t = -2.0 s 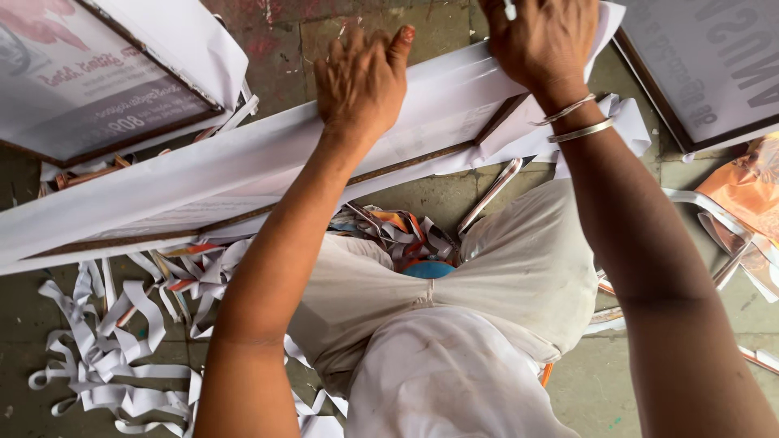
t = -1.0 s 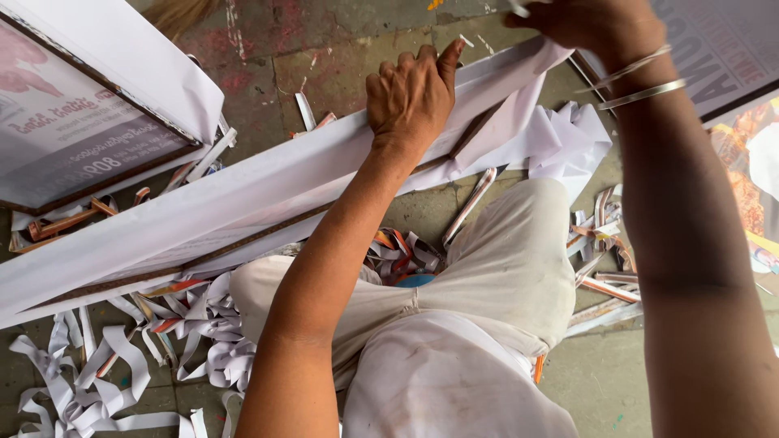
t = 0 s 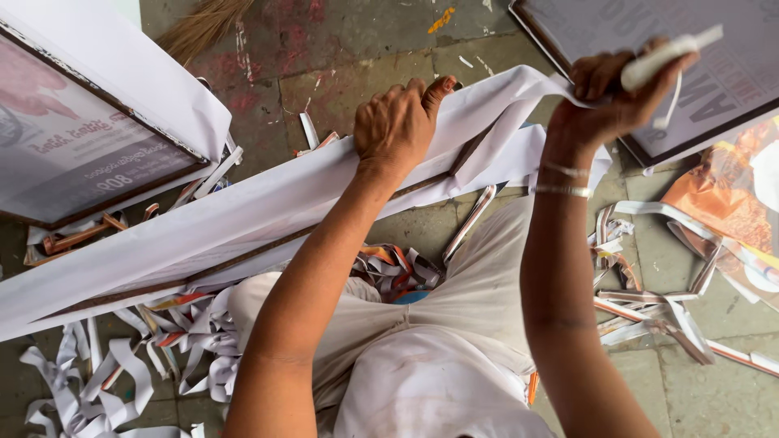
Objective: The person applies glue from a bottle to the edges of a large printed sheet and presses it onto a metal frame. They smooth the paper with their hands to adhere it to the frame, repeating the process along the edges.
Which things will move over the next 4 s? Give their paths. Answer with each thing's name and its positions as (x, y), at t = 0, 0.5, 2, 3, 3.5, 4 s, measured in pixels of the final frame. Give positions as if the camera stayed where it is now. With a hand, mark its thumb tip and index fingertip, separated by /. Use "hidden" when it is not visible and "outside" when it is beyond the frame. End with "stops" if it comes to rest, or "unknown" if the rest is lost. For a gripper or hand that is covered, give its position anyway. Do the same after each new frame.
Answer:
small white glue bottle: (657, 61) (687, 128) (618, 90) outside hidden hidden
metal frame with baby poster: (280, 219) (287, 208) (279, 231) (241, 225) (215, 234) (224, 242)
left hand: (452, 85)/(418, 107) (495, 84)/(495, 58) (550, 96)/(537, 104) (456, 9)/(463, 24) (242, 167)/(238, 179) (247, 181)/(249, 190)
right hand: (685, 72)/(643, 48) (719, 122)/(666, 126) (601, 86)/(639, 78) (480, 17)/(486, 8) unknown

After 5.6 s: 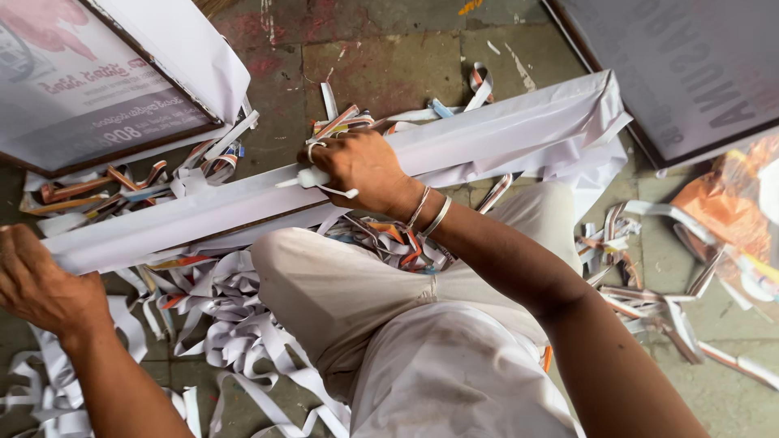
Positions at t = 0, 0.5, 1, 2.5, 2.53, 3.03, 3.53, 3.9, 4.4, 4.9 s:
small white glue bottle: (310, 178) outside outside outside outside (733, 150) (650, 95) (400, 89) (160, 14) hidden
metal frame with baby poster: (335, 189) (533, 101) outside outside outside outside (668, 37) (628, 10) stops
metal frame with digestive organ poster: (103, 79) (103, 79) (103, 79) (103, 79) (103, 79) (103, 79) (103, 79) (103, 79) (28, 92) (8, 110)
right hand: (324, 183)/(318, 160) (723, 82)/outside outside outside outside outside (629, 53)/(635, 73) (371, 89)/(388, 89) (143, 26)/(155, 22) outside

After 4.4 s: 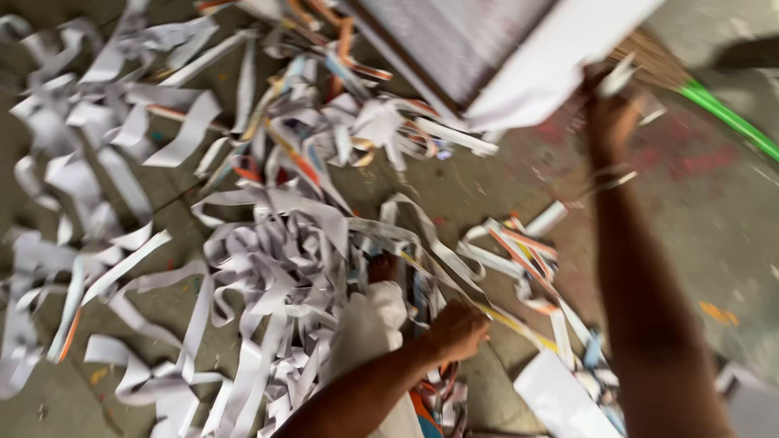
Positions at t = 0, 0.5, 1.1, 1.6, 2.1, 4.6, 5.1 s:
small white glue bottle: (617, 77) hidden hidden hidden outside hidden outside
metal frame with digestive organ poster: (487, 49) outside outside outside outside (657, 387) outside
left hand: (484, 339)/(477, 332) (472, 297)/(466, 291) (471, 286)/(463, 285) (455, 287)/(453, 272) outside outside outside
right hand: (589, 59)/(601, 71) outside outside outside outside unknown

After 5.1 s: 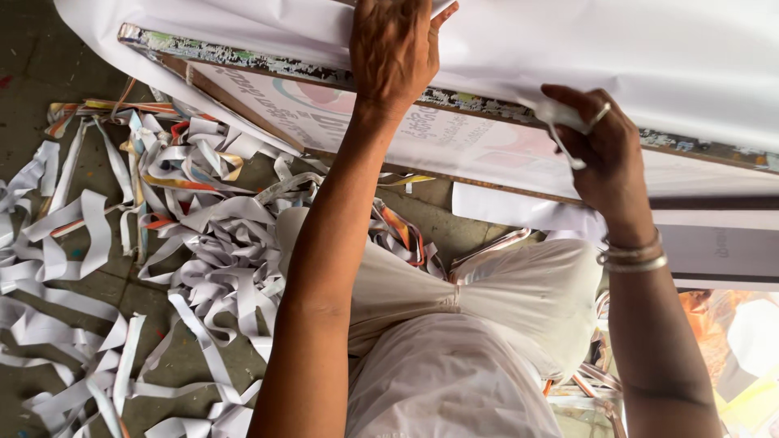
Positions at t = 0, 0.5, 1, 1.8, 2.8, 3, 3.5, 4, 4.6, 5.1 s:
small white glue bottle: (557, 113) (505, 99) (656, 124) (693, 158) (605, 22) (611, 46) (586, 61) (592, 54) (571, 31) (648, 50)
metal frame with digestive organ poster: (475, 116) (469, 116) (480, 117) (508, 129) (490, 136) (482, 134) (506, 138) (544, 149) (511, 147) (520, 153)
left hand: (438, 7)/outside (434, 12)/outside (432, 11)/outside outside (427, 113)/(426, 112) (437, 109)/(428, 110) (518, 21)/(482, 19) (551, 59)/(516, 71) (540, 56)/(526, 20) (466, 42)/outside
right hand: (546, 128)/(555, 93) (487, 109)/(498, 88) (635, 129)/(646, 118) (682, 154)/(715, 152) (607, 44)/(607, 43) (595, 61)/(621, 50) (577, 63)/(598, 49) (586, 62)/(615, 43) (562, 44)/(588, 25) (639, 60)/(668, 48)

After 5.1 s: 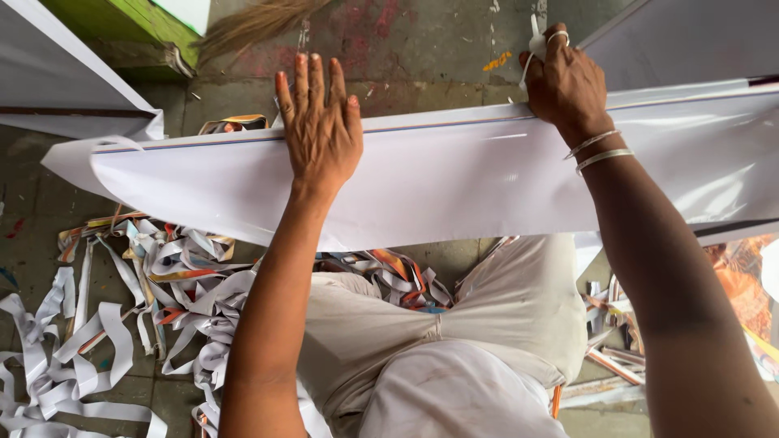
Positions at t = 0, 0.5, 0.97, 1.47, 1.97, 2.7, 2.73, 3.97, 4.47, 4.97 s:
small white glue bottle: (537, 45) (527, 50) (515, 55) (521, 60) (422, 74) (389, 73) (409, 69) hidden (154, 205) (95, 203)
metal frame with digestive organ poster: (450, 170) (451, 174) (433, 181) (428, 178) (400, 186) (400, 189) (399, 192) (293, 196) (281, 190) (285, 192)
left hand: (357, 93)/(335, 58) (410, 98)/(391, 60) (491, 104)/(468, 84) (370, 117)/(339, 72) (319, 123)/(292, 85) (315, 130)/(288, 91) (317, 131)/(288, 92) (98, 164)/(95, 141) (68, 160)/(69, 146) (76, 164)/(92, 156)
right hand: (532, 56)/(554, 37) (518, 58)/(542, 39) (509, 68)/(530, 50) (518, 70)/(531, 61) (429, 92)/(421, 63) (397, 91)/(397, 62) (414, 90)/(417, 65) (397, 133)/(408, 110) (153, 216)/(141, 197) (102, 208)/(85, 199)

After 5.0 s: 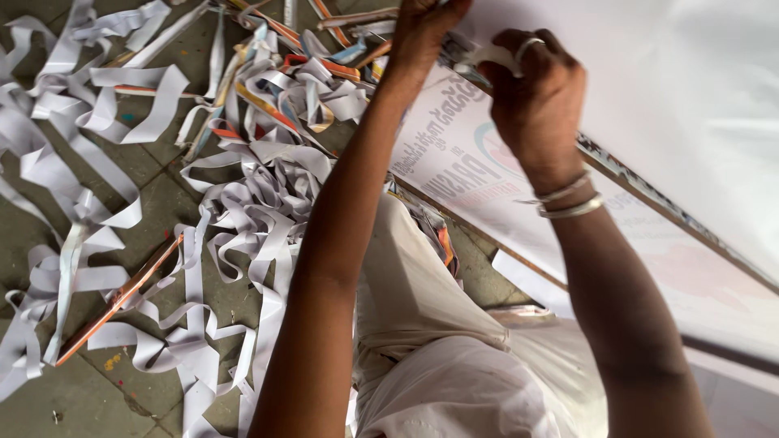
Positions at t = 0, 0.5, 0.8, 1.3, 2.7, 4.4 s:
small white glue bottle: (494, 58) (700, 202) (648, 282) hidden hidden hidden
metal frame with digestive organ poster: (596, 183) (611, 204) (614, 214) (595, 196) (603, 233) (581, 202)
left hand: outside/(471, 2) (449, 6)/(443, 1) (426, 6)/(417, 1) (424, 18)/(415, 2) (618, 128)/(563, 121) (429, 37)/(460, 14)
right hand: (488, 65)/(498, 49) (692, 193)/(691, 194) (641, 291)/(654, 282) (690, 376)/(646, 288) (530, 198)/(532, 186) (528, 120)/(543, 74)

